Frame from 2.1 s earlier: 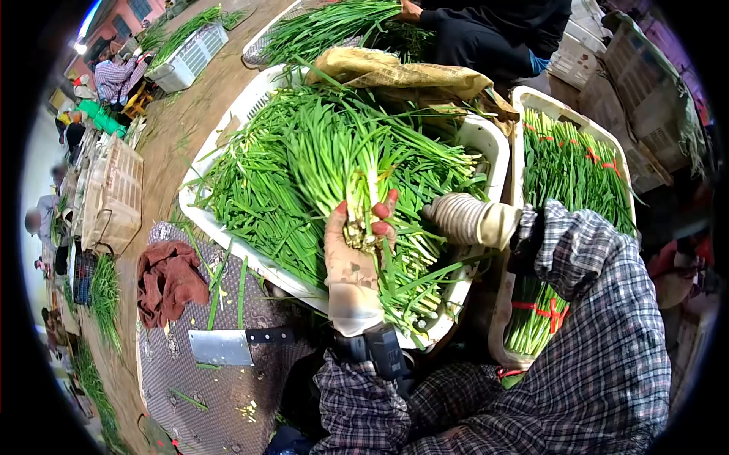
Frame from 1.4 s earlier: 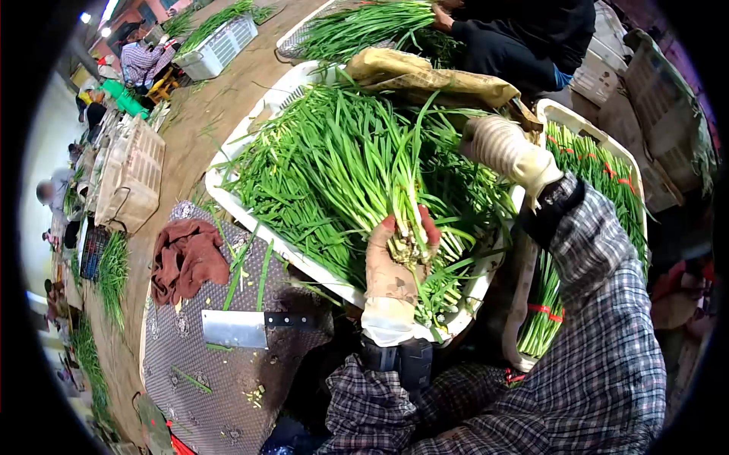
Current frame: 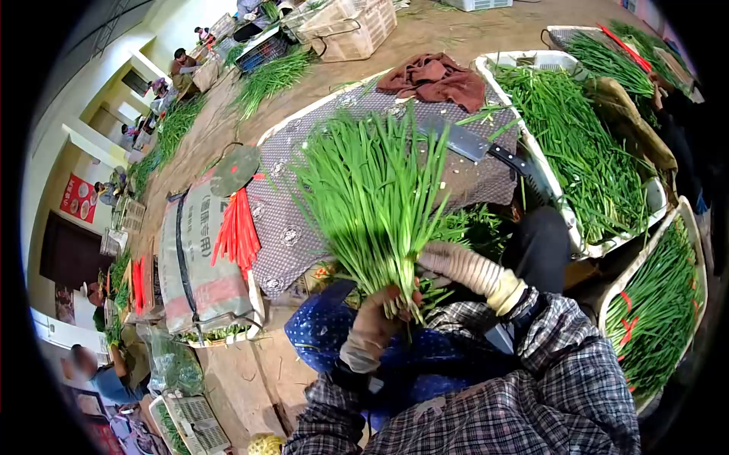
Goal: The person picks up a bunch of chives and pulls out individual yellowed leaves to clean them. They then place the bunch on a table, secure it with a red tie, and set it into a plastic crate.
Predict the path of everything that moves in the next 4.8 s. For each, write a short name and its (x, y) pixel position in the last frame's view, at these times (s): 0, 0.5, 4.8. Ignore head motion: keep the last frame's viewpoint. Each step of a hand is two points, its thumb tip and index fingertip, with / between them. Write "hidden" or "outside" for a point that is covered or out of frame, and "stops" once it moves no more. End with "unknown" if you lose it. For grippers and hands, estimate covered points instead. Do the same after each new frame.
bunch of green chives: (376, 210) (377, 232) hidden
left hand: (395, 284)/(409, 274) (402, 327)/(411, 311) unknown
right hand: (423, 252)/(413, 250) (405, 242)/(401, 238) (400, 173)/(393, 150)

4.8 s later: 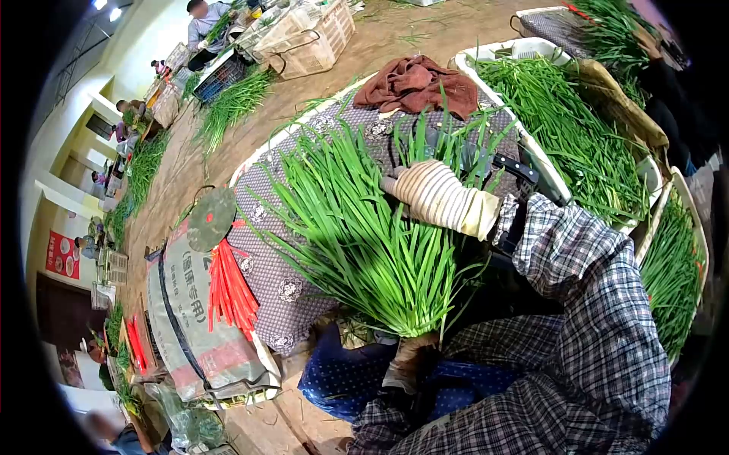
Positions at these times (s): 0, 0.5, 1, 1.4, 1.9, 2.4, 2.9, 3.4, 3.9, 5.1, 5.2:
right hand: (405, 206)/(393, 180) (412, 206)/(407, 194) (410, 192)/(387, 185) (399, 181)/(393, 175) (416, 183)/(405, 177) (409, 240)/(407, 238) (421, 252)/(425, 246) (346, 138)/(335, 126) (373, 134)/(347, 124) (382, 143)/(375, 129) (365, 138)/(344, 132)

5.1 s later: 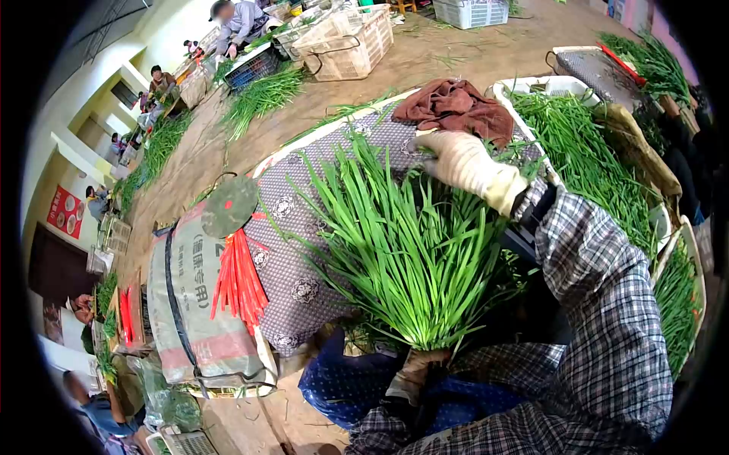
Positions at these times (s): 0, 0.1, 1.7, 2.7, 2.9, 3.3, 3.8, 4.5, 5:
bunch of green chives: (408, 250) (408, 251) (411, 257) (417, 250) (417, 251) (425, 244) (430, 237) (433, 236) (423, 257)
left hand: (440, 349)/(444, 341) (438, 347)/(441, 340) (442, 347)/(447, 334) (438, 335)/(447, 326) (441, 336)/(450, 326) (454, 341)/(453, 327) (456, 346)/(451, 324) (453, 339)/(454, 319) (454, 348)/(453, 330)
right hand: (425, 160)/(418, 145) (409, 152)/(389, 143) (436, 251)/(432, 256) (445, 210)/(443, 199) (435, 204)/(423, 195) (424, 295)/(436, 283) (417, 285)/(413, 273) (425, 287)/(435, 282) (425, 244)/(409, 229)

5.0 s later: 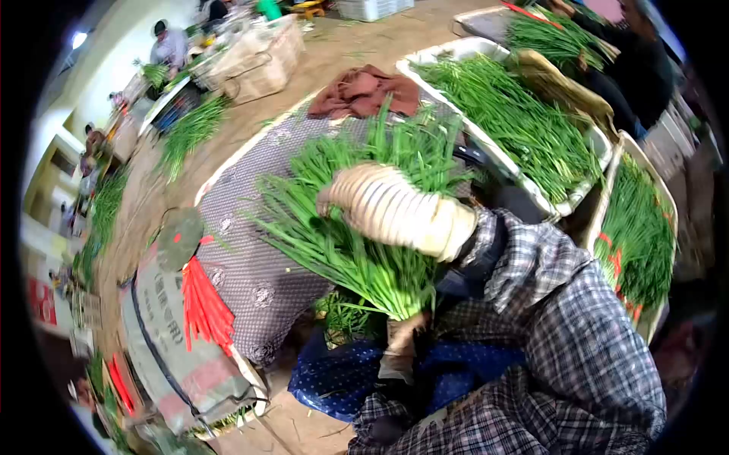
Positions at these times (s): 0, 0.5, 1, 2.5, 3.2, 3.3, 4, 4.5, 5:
bunch of green chives: (364, 233) (404, 234) (379, 230) (350, 238) (333, 256) (332, 255) (327, 256) (321, 254) (316, 250)
left hand: (423, 312)/(417, 296) (432, 314)/(434, 309) (412, 303)/(416, 295) (393, 330)/(399, 309) (399, 319)/(400, 309) (409, 323)/(401, 307) (401, 318)/(398, 301) stops

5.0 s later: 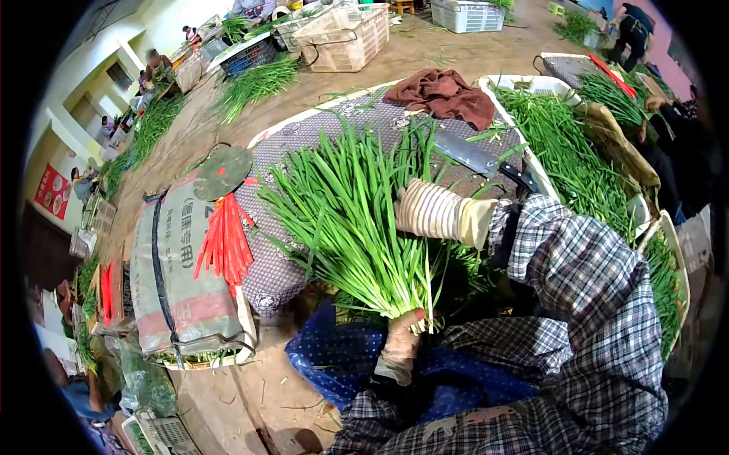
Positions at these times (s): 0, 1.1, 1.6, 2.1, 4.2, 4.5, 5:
bunch of green chives: (359, 222) (364, 224) (383, 235) (370, 233) (342, 91) (330, 63) (339, 62)
left hand: (421, 311)/(421, 294) (424, 315)/(424, 305) (415, 309)/(422, 292) (408, 305)/(421, 289) (334, 133)/(343, 128) (315, 98)/(322, 89) (368, 49)/(363, 24)
right hand: (408, 216)/(408, 210) (414, 244)/(416, 229) (636, 301)/(637, 287) (626, 350)/(637, 321) (379, 120)/(370, 101) (381, 121)/(370, 99) (427, 96)/(428, 61)

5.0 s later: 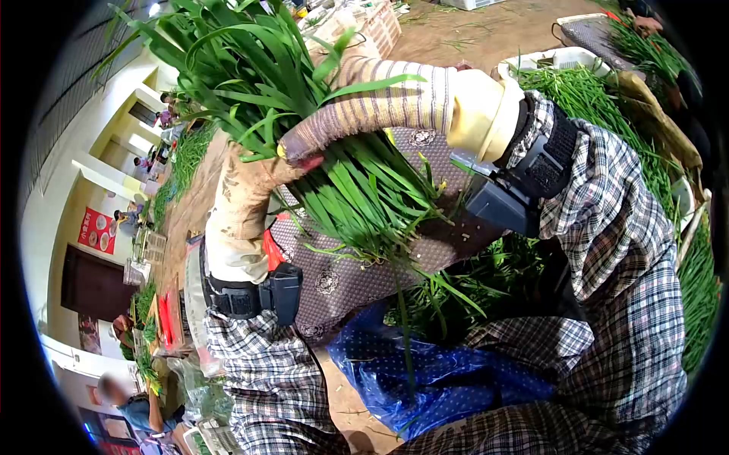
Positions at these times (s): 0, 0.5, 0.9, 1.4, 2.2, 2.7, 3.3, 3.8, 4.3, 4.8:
bunch of green chives: (308, 131) (337, 133) (309, 172) (282, 213) (297, 208) (296, 201) (310, 209) (304, 198) (320, 208) (278, 212)
left hand: (316, 132)/(308, 93) (316, 98)/(314, 84) (258, 97)/(280, 88) (211, 167)/(221, 154) (218, 143)/(229, 147) (212, 136)/(220, 131) (223, 131)/(240, 133) (199, 143)/(213, 137) (215, 155)/(232, 152) (120, 140)/(145, 129)
right hand: (422, 129)/(418, 83) (401, 132)/(397, 70) (444, 217)/(436, 204) (489, 285)/(493, 277) (453, 293)/(447, 283) (386, 216)/(385, 199) (468, 282)/(469, 270) (443, 265)/(439, 258) (435, 255)/(427, 247) (424, 239)/(411, 245)

